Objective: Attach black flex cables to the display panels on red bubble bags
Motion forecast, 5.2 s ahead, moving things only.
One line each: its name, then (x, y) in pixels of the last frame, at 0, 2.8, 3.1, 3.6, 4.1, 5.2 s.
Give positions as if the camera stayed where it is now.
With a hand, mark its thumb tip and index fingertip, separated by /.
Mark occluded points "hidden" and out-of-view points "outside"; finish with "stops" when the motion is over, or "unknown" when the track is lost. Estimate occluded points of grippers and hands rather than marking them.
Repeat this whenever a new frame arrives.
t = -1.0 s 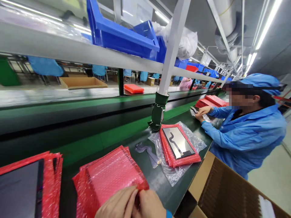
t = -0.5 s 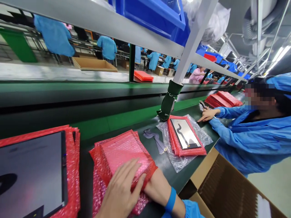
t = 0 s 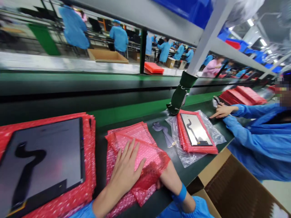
red bubble bag: (139, 159) (140, 171) (135, 162) stops
silver-backed display panel: hidden (192, 160) (145, 163) (142, 157) (141, 153) (141, 153)
left hand: (140, 162)/(138, 145) (135, 148)/(137, 134) (183, 216)/(184, 207) (160, 188)/(155, 162) (147, 184)/(152, 163) (147, 183)/(152, 182)
right hand: (147, 161)/(146, 168) (214, 168)/(215, 163) (182, 160)/(180, 149) (165, 166)/(168, 154) (175, 139)/(178, 139) (175, 138)/(179, 138)

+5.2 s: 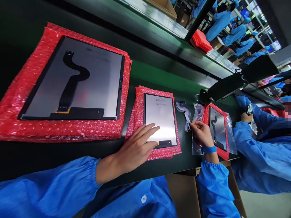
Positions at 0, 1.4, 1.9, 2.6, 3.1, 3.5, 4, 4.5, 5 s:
black flex cable: (186, 115) (158, 120) (157, 120) (163, 121) (165, 122) (164, 122) (163, 121) (163, 122) (159, 124)
left hand: (153, 144)/(157, 146) (154, 146)/(157, 145) (154, 151)/(156, 150) (155, 153)/(157, 152) (155, 155)/(159, 151) (155, 156)/(158, 152) (156, 154)/(158, 152) (155, 155)/(157, 152) (148, 158)/(156, 151)
right hand: (190, 123)/(190, 126) (163, 133)/(166, 130) (163, 141)/(159, 121) (158, 145)/(164, 146) (158, 148)/(165, 148) (158, 148)/(165, 149) (159, 149)/(167, 150) (160, 149)/(168, 154) (157, 145)/(167, 154)

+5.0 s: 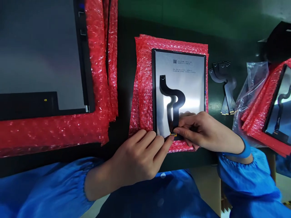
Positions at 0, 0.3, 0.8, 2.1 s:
red bubble bag: (174, 94) (174, 94) (174, 94) (170, 107)
silver-backed display panel: (180, 94) (180, 94) (180, 94) (172, 101)
black flex cable: (177, 101) (174, 101) (172, 101) (155, 100)
left hand: (163, 145)/(172, 136) (159, 145)/(170, 135) (158, 145)/(170, 134) (134, 122)/(127, 129)
right hand: (174, 132)/(187, 141) (172, 131)/(183, 141) (171, 131)/(181, 139) (181, 90)/(183, 100)

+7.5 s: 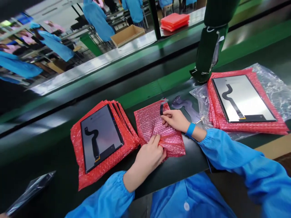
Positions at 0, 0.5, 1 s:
red bubble bag: (159, 128) (155, 127) (147, 117)
black flex cable: (162, 108) (157, 103) (167, 89)
left hand: (164, 148)/(159, 148) (162, 145)/(156, 141) (141, 131)/(139, 128)
right hand: (161, 117)/(161, 120) (157, 115)/(159, 118) (160, 99)/(161, 102)

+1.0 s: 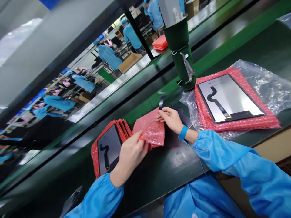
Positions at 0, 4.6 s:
red bubble bag: (149, 129) (176, 151)
black flex cable: (161, 102) (193, 89)
left hand: (145, 142)/(143, 140) (168, 186)/(176, 189)
right hand: (156, 112)/(158, 113) (196, 102)/(198, 101)

